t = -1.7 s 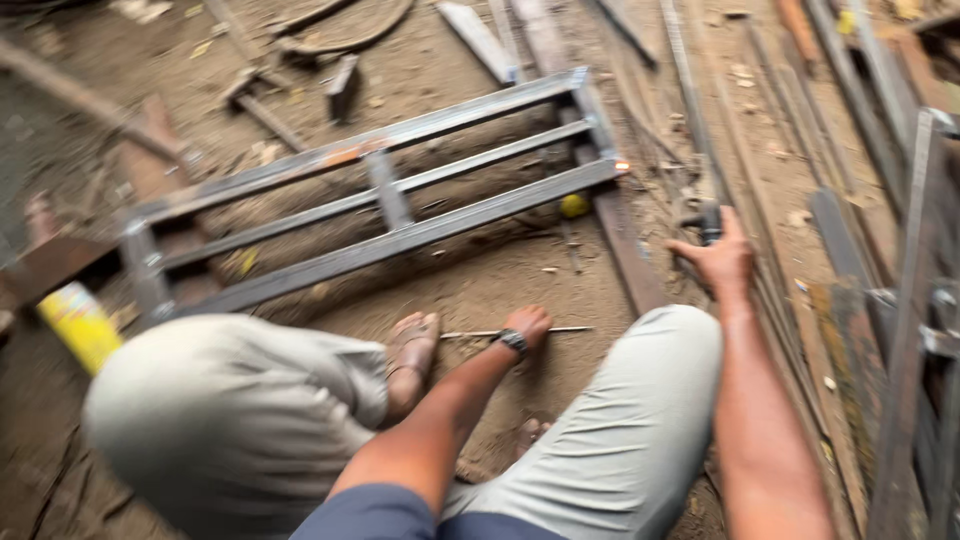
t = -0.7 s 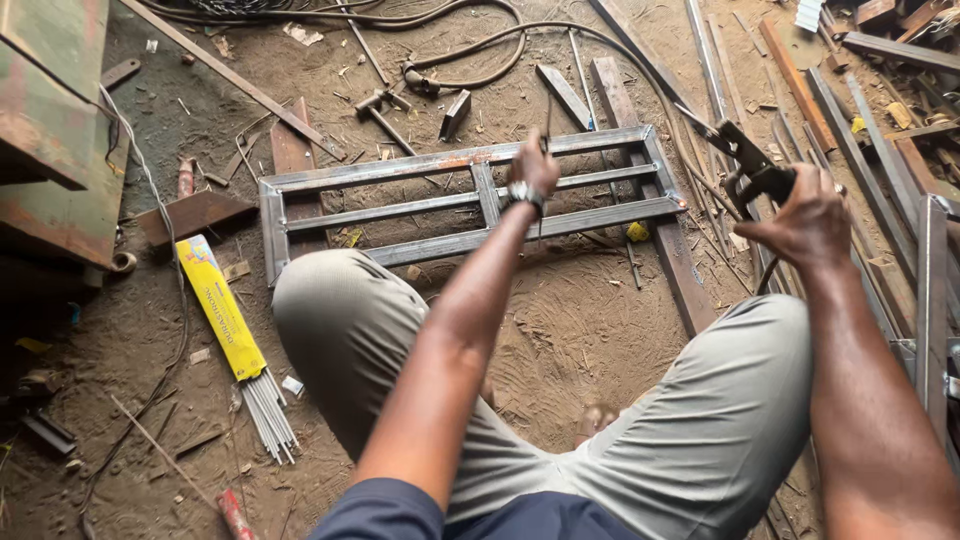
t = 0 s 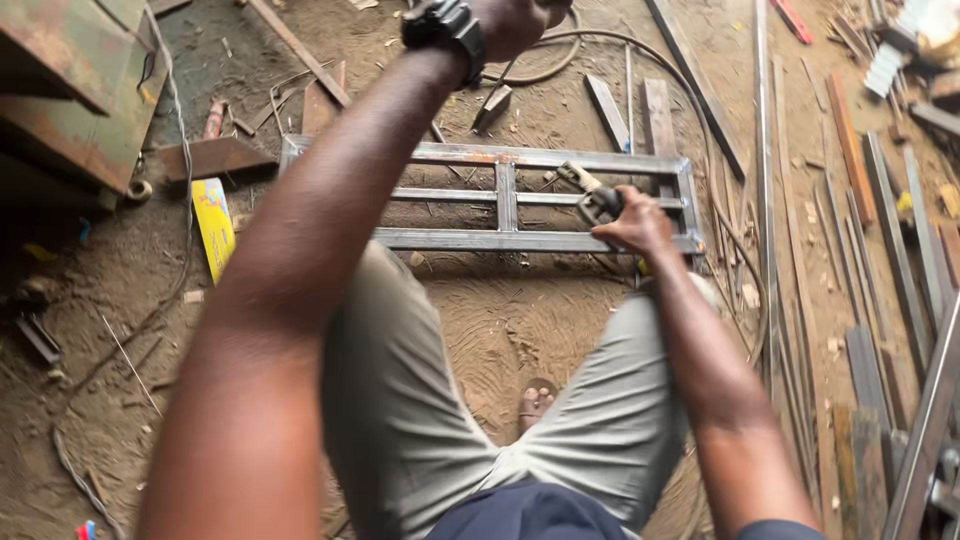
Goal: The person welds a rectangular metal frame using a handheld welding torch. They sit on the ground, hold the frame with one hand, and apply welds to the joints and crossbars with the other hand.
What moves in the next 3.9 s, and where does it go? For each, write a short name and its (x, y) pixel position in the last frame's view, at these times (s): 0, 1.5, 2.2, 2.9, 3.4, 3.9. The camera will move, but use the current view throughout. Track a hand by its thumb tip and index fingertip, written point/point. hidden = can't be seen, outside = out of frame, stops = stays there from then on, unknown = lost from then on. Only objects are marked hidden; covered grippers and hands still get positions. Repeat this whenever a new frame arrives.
welding electrode holder with cable: (594, 193) (540, 185) stops
thin welding rod: (518, 54) (423, 169) stops
left hand: (553, 4)/outside (426, 174)/(426, 174) stops
right hand: (589, 230)/(612, 184) (526, 216)/(557, 181) stops

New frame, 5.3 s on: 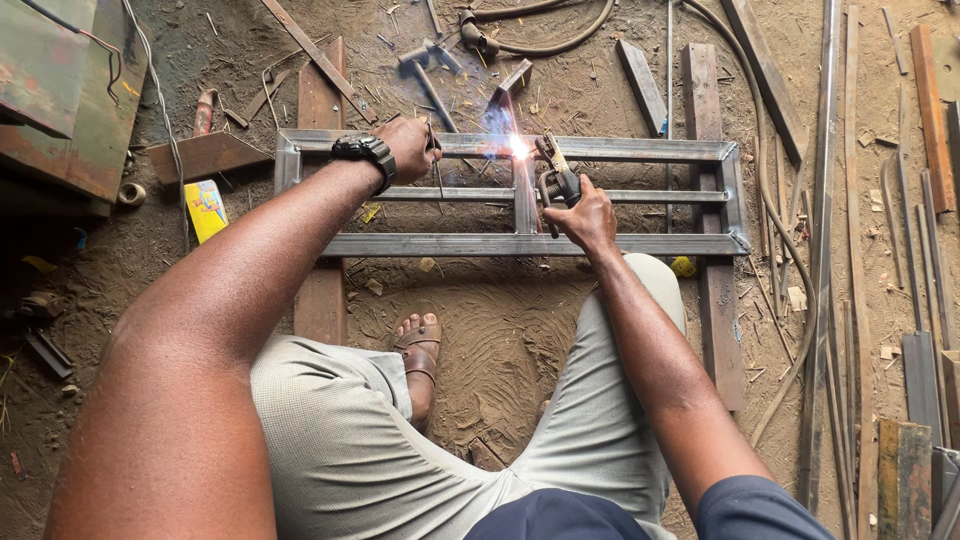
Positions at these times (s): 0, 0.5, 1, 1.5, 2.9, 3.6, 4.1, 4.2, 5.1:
welding electrode holder with cable: (562, 175) (564, 175) (564, 175) (564, 175) (565, 175) (578, 181) (559, 202) (555, 202) (547, 205)
right hand: (535, 207)/(585, 164) (535, 206)/(586, 164) (537, 206)/(587, 165) (535, 206)/(588, 165) (538, 205)/(585, 169) (556, 215)/(586, 190) (546, 244)/(585, 195) (540, 244)/(580, 193) (532, 247)/(572, 194)

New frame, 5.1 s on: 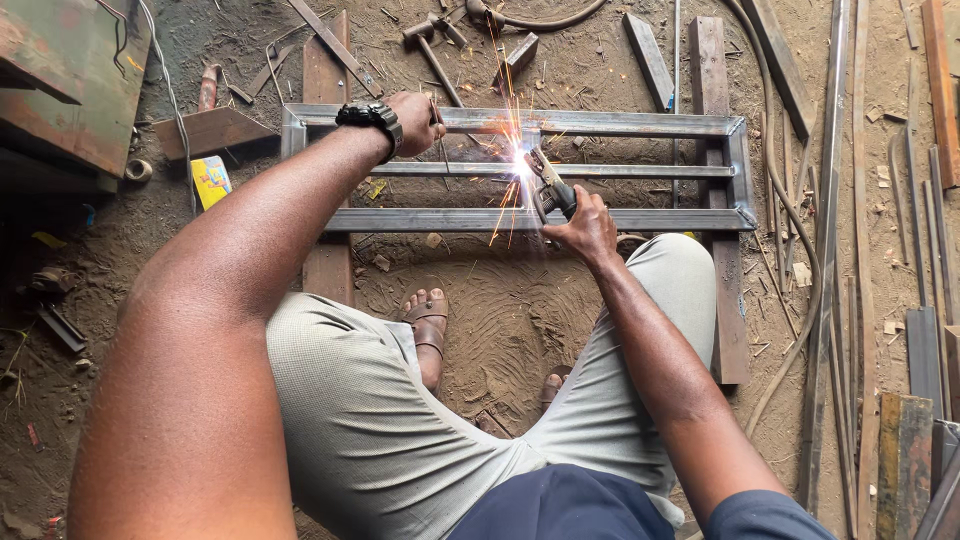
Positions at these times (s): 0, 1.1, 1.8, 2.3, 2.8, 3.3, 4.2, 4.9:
welding electrode holder with cable: (552, 185) (553, 185) (552, 187) (551, 187) (552, 188) (551, 188) (576, 180) (569, 181)

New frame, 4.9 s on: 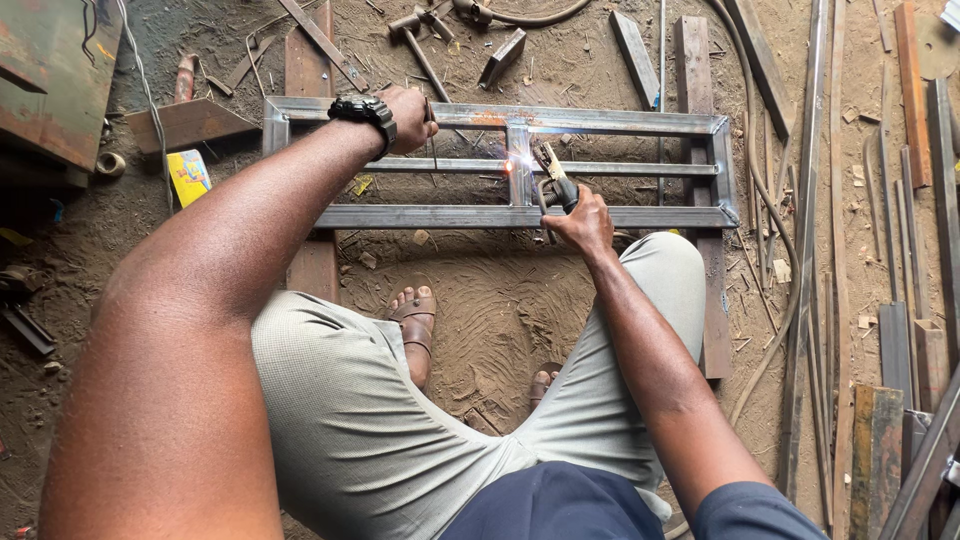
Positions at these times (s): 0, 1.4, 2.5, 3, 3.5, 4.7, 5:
right hand: (540, 218)/(574, 184) (540, 221)/(574, 187) (542, 217)/(566, 196) (548, 209)/(569, 189) (543, 216)/(568, 195) stops

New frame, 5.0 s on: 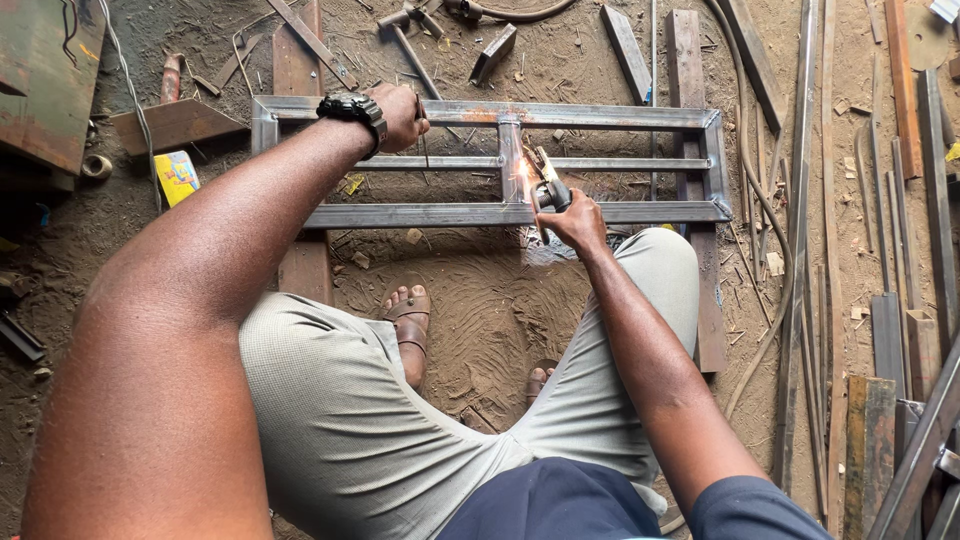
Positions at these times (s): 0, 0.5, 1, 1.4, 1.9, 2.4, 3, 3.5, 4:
welding electrode holder with cable: (549, 181) (552, 178) (549, 180) (549, 180) (564, 167) (545, 219) (536, 212) stops
thin welding rod: (422, 129) (421, 128) (421, 128) (422, 129) (424, 128) (420, 139) (398, 97) (409, 96) (413, 96)
left hand: (427, 130)/(420, 129) (426, 129)/(416, 129) (427, 130)/(419, 127) (427, 130)/(416, 124) (429, 130)/(419, 127) (429, 141)/(419, 138) (402, 82)/(409, 84) (416, 77)/(422, 87) (420, 74)/(425, 86)
right hand: (535, 217)/(560, 197) (534, 213)/(563, 191) (533, 213)/(559, 196) (526, 212)/(555, 199) (544, 203)/(584, 170) (533, 252)/(569, 221) (523, 244)/(554, 207) (522, 245)/(550, 207) (514, 244)/(554, 205)

